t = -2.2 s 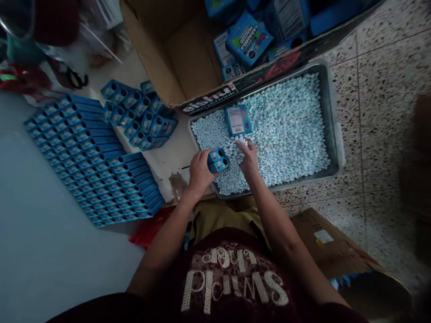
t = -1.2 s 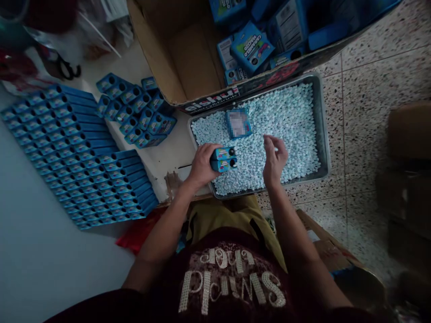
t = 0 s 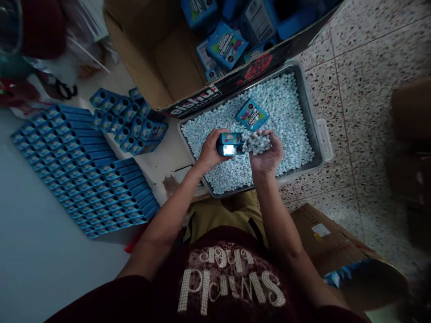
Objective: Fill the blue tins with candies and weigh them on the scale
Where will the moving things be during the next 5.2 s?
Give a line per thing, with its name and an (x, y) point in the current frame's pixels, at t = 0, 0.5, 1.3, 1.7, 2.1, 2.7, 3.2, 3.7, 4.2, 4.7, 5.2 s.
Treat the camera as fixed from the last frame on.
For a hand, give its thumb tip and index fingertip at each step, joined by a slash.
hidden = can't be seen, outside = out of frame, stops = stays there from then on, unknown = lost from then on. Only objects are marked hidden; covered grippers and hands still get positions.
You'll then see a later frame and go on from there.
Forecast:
blue candy tin: (230, 139) (226, 145) (192, 136) (196, 142) (201, 144) (196, 144) (197, 141) (204, 138) (205, 140) (197, 131) (191, 135)
blue candy tin: (229, 150) (228, 157) (197, 149) (202, 153) (207, 154) (201, 157) (202, 152) (210, 149) (210, 152) (201, 144) (196, 149)
left hand: (232, 156)/(229, 134) (236, 160)/(226, 140) (203, 161)/(193, 132) (206, 155)/(195, 139) (207, 157)/(202, 140) (207, 167)/(199, 139) (206, 153)/(197, 136) (213, 153)/(205, 135) (213, 154)/(206, 135) (209, 158)/(205, 129) (203, 154)/(192, 131)
right hand: (271, 135)/(261, 136) (251, 142)/(233, 142) (222, 155)/(218, 145) (214, 132)/(219, 134) (212, 134)/(205, 142) (223, 143)/(233, 130) (234, 123)/(227, 131) (230, 116)/(219, 131) (223, 122)/(222, 138) (237, 140)/(236, 141) (224, 141)/(227, 141)

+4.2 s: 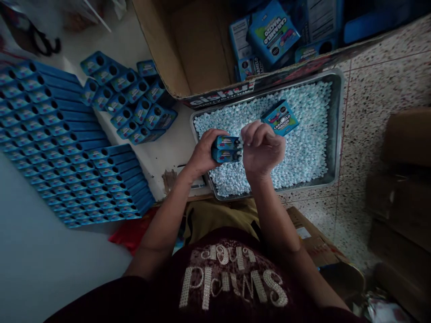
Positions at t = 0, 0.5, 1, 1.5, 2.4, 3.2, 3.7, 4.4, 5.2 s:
blue candy tin: (227, 143) (223, 133) (216, 135) (227, 131) stops
blue candy tin: (227, 155) (221, 146) (216, 150) (214, 147) (229, 161) (222, 162) (210, 166) (212, 160) (184, 155)
left hand: (230, 158)/(227, 137) (230, 164)/(227, 129) (222, 158)/(212, 129) (221, 154)/(211, 127) (231, 166)/(233, 154) (233, 168)/(228, 157) (208, 163)/(212, 158) (226, 166)/(218, 153) (196, 158)/(185, 148)
right hand: (267, 132)/(252, 147) (257, 146)/(254, 146) (238, 143)/(240, 143) (263, 141)/(260, 146) (267, 147)/(260, 160) unknown

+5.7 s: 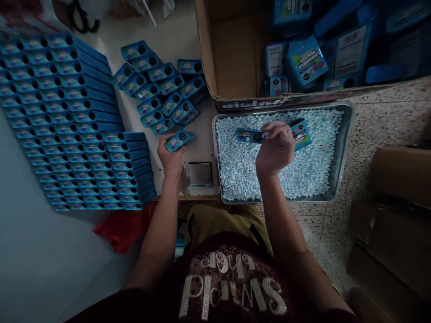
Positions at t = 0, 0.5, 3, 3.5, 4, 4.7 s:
blue candy tin: (299, 135) (299, 135) (274, 153) (229, 147) (243, 154) (255, 158)
right hand: (284, 132)/(271, 142) (286, 144)/(281, 148) (269, 175)/(267, 156) unknown

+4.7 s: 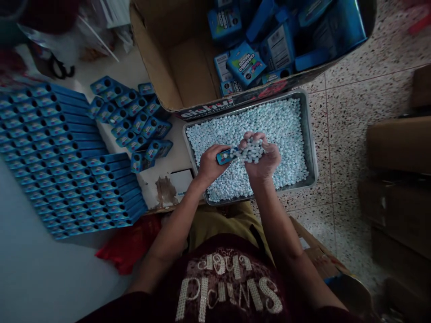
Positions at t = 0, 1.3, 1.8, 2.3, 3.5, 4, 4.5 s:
blue candy tin: (227, 156) (226, 140) (225, 156) (221, 158) (211, 158) (216, 158) (212, 152)
left hand: (229, 160)/(231, 149) (229, 147)/(228, 138) (226, 163)/(230, 153) (222, 164)/(227, 154) (208, 165)/(214, 154) (213, 165)/(219, 153) (221, 158)/(218, 147)

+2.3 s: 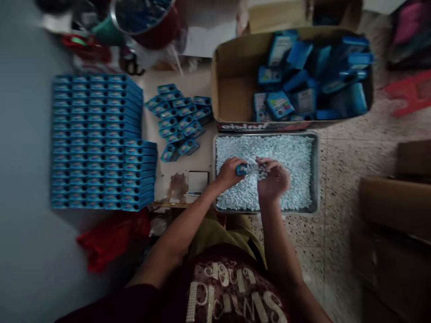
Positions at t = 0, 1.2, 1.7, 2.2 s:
blue candy tin: (244, 169) (233, 167) (238, 168) (237, 162)
left hand: (242, 174)/(250, 167) (228, 172)/(236, 165) (234, 173)/(242, 165) (243, 169)/(242, 159)
right hand: (282, 164)/(270, 171) (260, 154)/(255, 158) (279, 158)/(266, 168) (278, 162)/(265, 165)

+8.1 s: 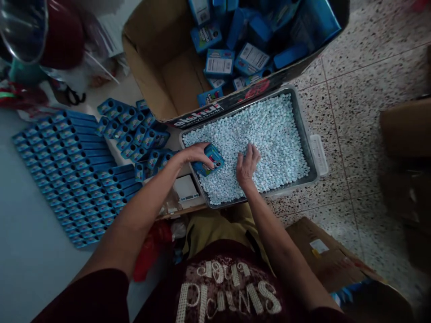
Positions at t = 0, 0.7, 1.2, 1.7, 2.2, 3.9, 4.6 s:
blue candy tin: (210, 162) (241, 164) (227, 162) (225, 162) (211, 152) (214, 178) hidden
blue candy tin: (214, 154) (244, 153) (228, 151) (224, 152) (211, 142) (215, 172) hidden
left hand: (213, 166)/(216, 151) (238, 173)/(245, 149) (227, 166)/(225, 147) (226, 168)/(224, 148) (212, 164)/(210, 139) (222, 183)/(213, 163) unknown
right hand: (242, 153)/(248, 143) (259, 146)/(253, 147) (263, 147)/(254, 150) (253, 146)/(237, 150) (258, 121)/(258, 117) (233, 197)/(232, 180) unknown

